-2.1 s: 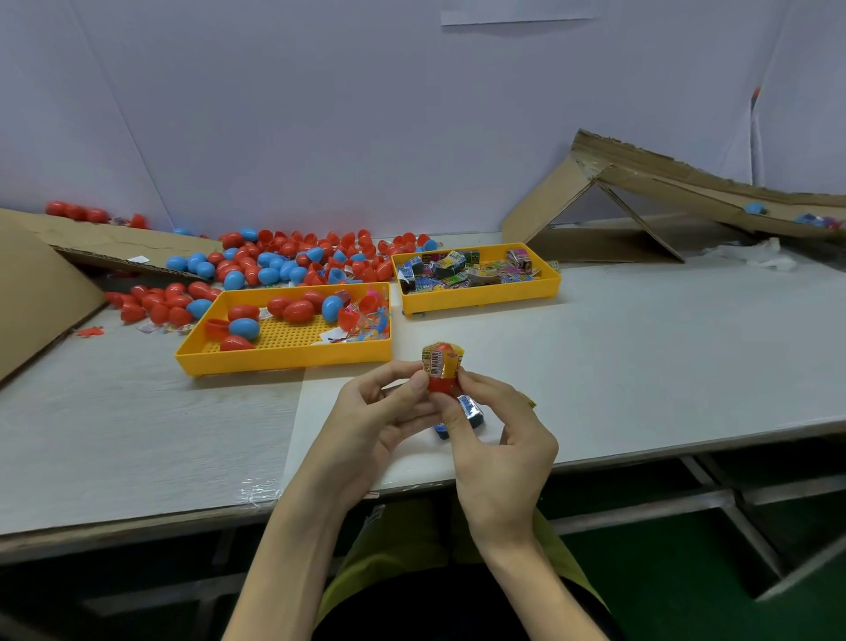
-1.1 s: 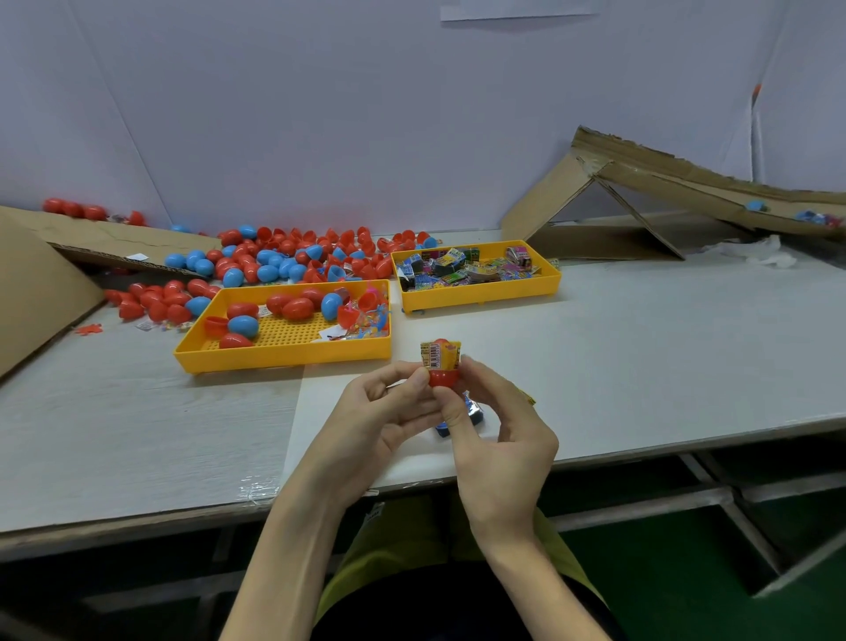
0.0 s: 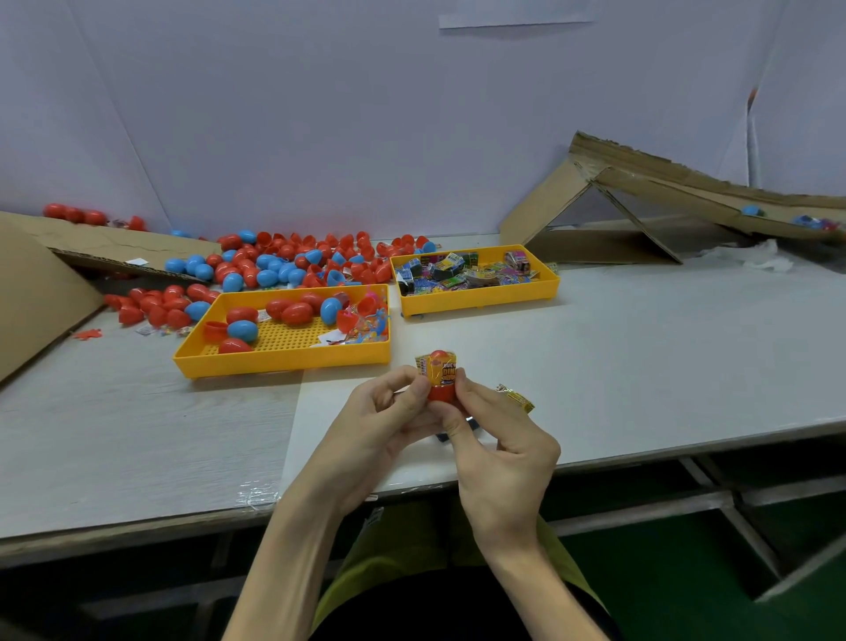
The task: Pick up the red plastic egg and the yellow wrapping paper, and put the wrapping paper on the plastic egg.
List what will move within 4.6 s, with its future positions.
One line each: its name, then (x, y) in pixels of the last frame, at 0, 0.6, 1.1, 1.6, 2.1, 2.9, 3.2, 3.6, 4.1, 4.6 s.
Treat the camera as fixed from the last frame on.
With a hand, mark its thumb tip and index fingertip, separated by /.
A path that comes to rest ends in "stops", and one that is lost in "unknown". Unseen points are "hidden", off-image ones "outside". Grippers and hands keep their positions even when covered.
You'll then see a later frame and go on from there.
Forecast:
left hand: (424, 376)/(453, 376) (426, 369)/(461, 369) (427, 373)/(459, 370) (429, 378)/(449, 384) (418, 370)/(440, 356) (418, 372)/(434, 350) (416, 369)/(440, 351) (415, 367)/(439, 357) (413, 365)/(444, 353) (457, 407)/(462, 357)
right hand: (439, 407)/(463, 364) (434, 409)/(457, 366) (434, 403)/(460, 358) (437, 411)/(464, 370) (443, 402)/(464, 362) (428, 405)/(450, 366) (432, 409)/(448, 371) (433, 413)/(448, 381) (449, 396)/(449, 382) (464, 396)/(462, 399)

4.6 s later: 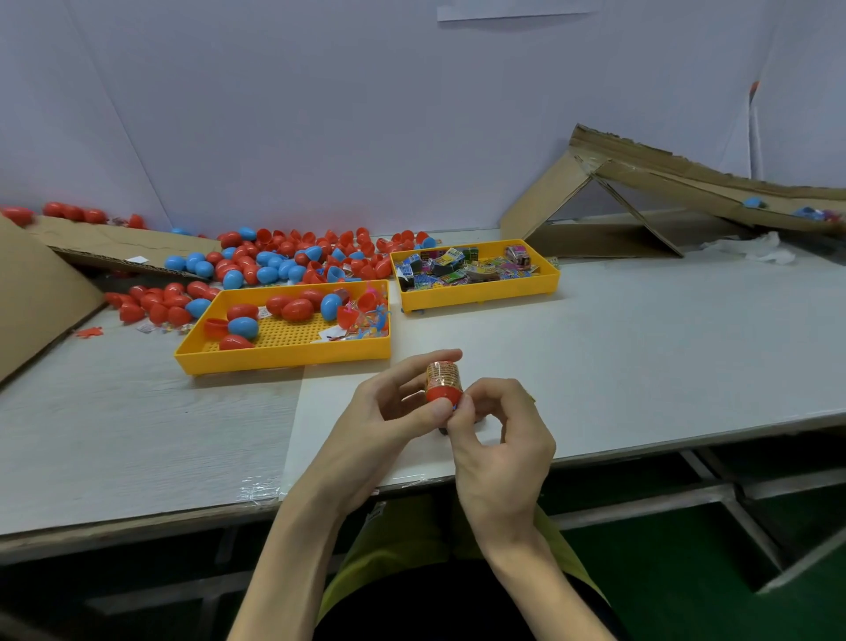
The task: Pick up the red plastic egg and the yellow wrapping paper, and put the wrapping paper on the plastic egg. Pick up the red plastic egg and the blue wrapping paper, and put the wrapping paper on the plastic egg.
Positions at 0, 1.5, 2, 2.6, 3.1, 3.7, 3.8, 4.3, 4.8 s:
red plastic egg: (443, 386) (444, 394) (435, 379) (488, 336) (676, 155) hidden hidden hidden hidden
yellow wrapper sleeve: (443, 375) (444, 383) (435, 379) (502, 331) (678, 150) hidden hidden hidden hidden
left hand: (457, 401)/(462, 351) (458, 404)/(459, 365) (461, 399)/(445, 343) (468, 425)/(468, 384) (468, 425)/(464, 380) (459, 420)/(458, 377) (459, 420)/(459, 378) (457, 420)/(458, 380) (455, 386)/(458, 378)
right hand: (464, 390)/(462, 393) (450, 395)/(456, 401) (446, 388)/(472, 354) (499, 339)/(483, 329) (530, 237)/(515, 243) (449, 391)/(454, 370) (453, 388)/(456, 369) (469, 381)/(465, 366) (460, 382)/(470, 356)

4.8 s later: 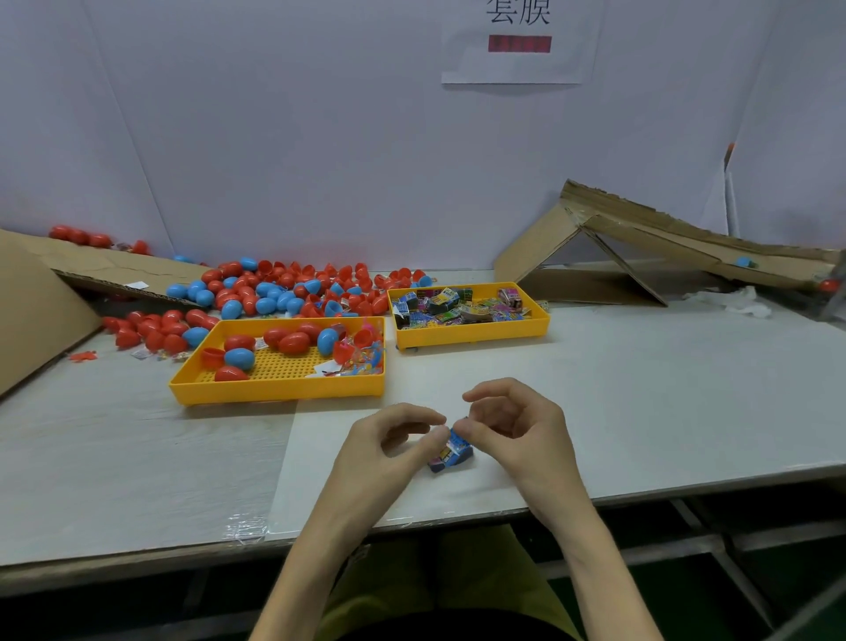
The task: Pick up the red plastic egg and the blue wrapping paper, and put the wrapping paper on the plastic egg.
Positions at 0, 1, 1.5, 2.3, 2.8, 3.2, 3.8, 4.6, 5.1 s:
red plastic egg: (293, 344) (293, 344) (293, 344) (293, 344) (299, 338) (325, 325) (422, 398) (427, 412) (439, 425)
blue wrapper sleeve: (451, 448) (446, 428) (447, 435) (444, 423) (448, 408) (455, 407) (455, 408) (457, 409) (466, 424)
left hand: (446, 428)/(450, 420) (441, 430)/(439, 434) (442, 438)/(436, 435) (423, 426)/(422, 420) (303, 337)/(298, 311) (335, 334)/(336, 303) (423, 412)/(416, 372) (438, 424)/(421, 400) (454, 431)/(438, 406)
right hand: (452, 423)/(462, 399) (444, 435)/(453, 404) (449, 440)/(454, 412) (466, 426)/(452, 413) (471, 427)/(453, 408) (481, 418)/(465, 403) (478, 419)/(467, 414) (485, 411)/(468, 402) (473, 408)/(470, 402)

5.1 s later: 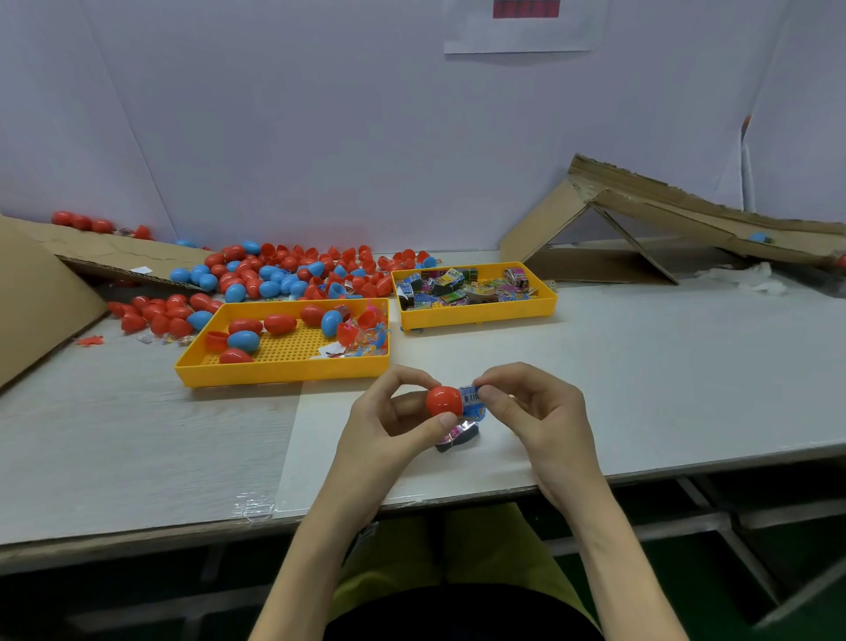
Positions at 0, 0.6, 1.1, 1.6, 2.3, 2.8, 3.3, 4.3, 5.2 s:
red plastic egg: (444, 403) (445, 403) (448, 409) (437, 402) (438, 407) (429, 403) (414, 391) (399, 380) (411, 388)
blue wrapper sleeve: (472, 403) (469, 403) (473, 405) (457, 389) (453, 392) (443, 383) (428, 371) (405, 362) (414, 368)
left hand: (459, 410)/(443, 385) (462, 413)/(443, 390) (463, 420)/(451, 389) (458, 408)/(447, 379) (463, 415)/(443, 385) (454, 408)/(430, 378) (435, 393)/(414, 382) (400, 382)/(393, 375) (409, 385)/(397, 389)
right hand: (478, 387)/(476, 380) (474, 391)/(471, 383) (473, 392)/(470, 383) (452, 404)/(458, 392) (453, 409)/(453, 397) (448, 412)/(443, 385) (422, 422)/(429, 372) (405, 401)/(421, 362) (413, 404)/(418, 368)

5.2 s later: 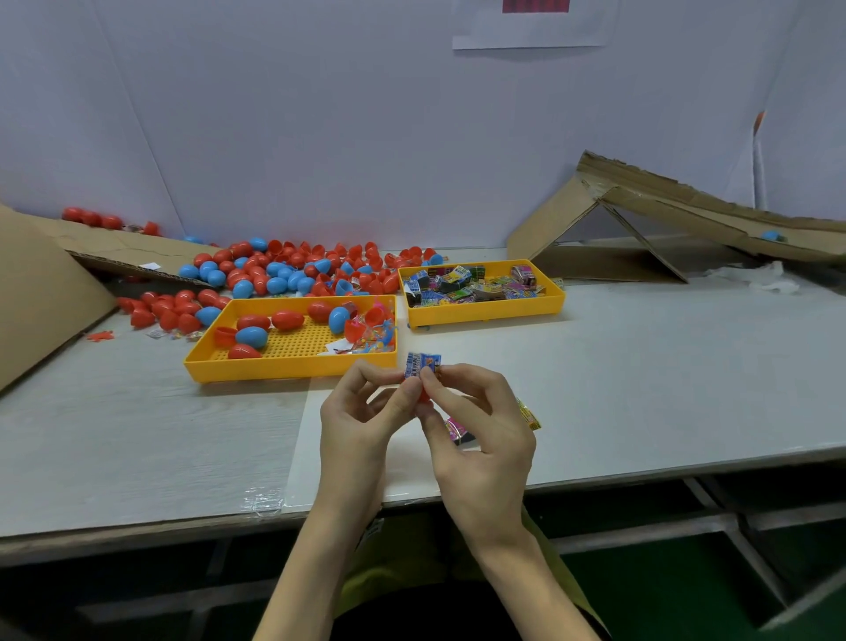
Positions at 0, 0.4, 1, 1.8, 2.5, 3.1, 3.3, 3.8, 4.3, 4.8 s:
blue wrapper sleeve: (423, 365) (423, 362) (421, 362) (424, 365) (427, 367) (425, 372) (425, 373) (433, 380) (438, 375) (437, 383)
left hand: (419, 381)/(406, 385) (406, 370)/(414, 361) (406, 371)/(427, 353) (414, 362)/(438, 357) (419, 373)/(434, 366) (411, 369)/(438, 360) (412, 373)/(431, 351) (414, 375)/(432, 366) (422, 374)/(424, 374) (423, 389)/(431, 374)
right hand: (421, 400)/(427, 365) (419, 404)/(442, 359) (418, 404)/(441, 359) (428, 404)/(444, 367) (432, 404)/(435, 369) (434, 403)/(445, 367) (420, 399)/(454, 349) (418, 404)/(441, 348) (424, 404)/(427, 363) (437, 392)/(451, 346)

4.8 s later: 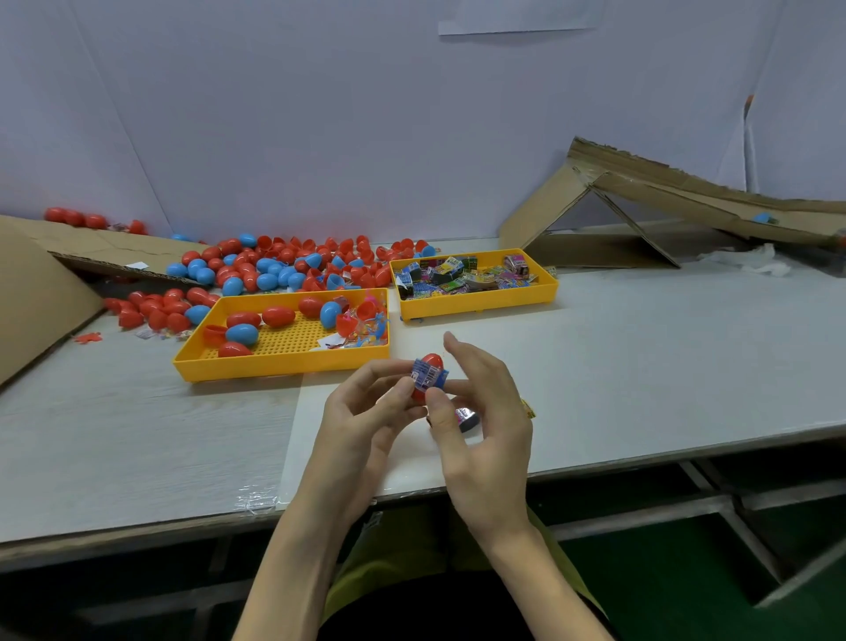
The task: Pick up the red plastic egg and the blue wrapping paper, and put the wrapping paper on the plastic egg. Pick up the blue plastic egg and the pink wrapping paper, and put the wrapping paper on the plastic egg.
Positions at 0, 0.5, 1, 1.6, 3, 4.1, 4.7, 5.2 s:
red plastic egg: (428, 375) (439, 377) (445, 381) (530, 196) hidden (426, 185) (561, 114) (758, 184)
blue wrapper sleeve: (428, 375) (434, 380) (437, 383) (530, 195) hidden (424, 184) (561, 111) (758, 184)
pink wrapper bundle: (465, 419) (465, 419) (465, 419) (468, 410) (447, 409) (447, 384) (453, 398) (437, 407)
left hand: (414, 381)/(422, 366) (422, 377)/(431, 357) (415, 383)/(430, 356) (462, 418)/(457, 388) (449, 420)/(447, 381) (471, 404)/(470, 388) (455, 432)/(460, 398) (453, 421)/(456, 397)
right hand: (428, 384)/(442, 337) (432, 385)/(443, 353) (434, 387)/(447, 362) (520, 210)/(508, 207) (451, 324)/(442, 320) (436, 213)/(435, 208) (548, 148)/(541, 169) (430, 371)/(424, 367)

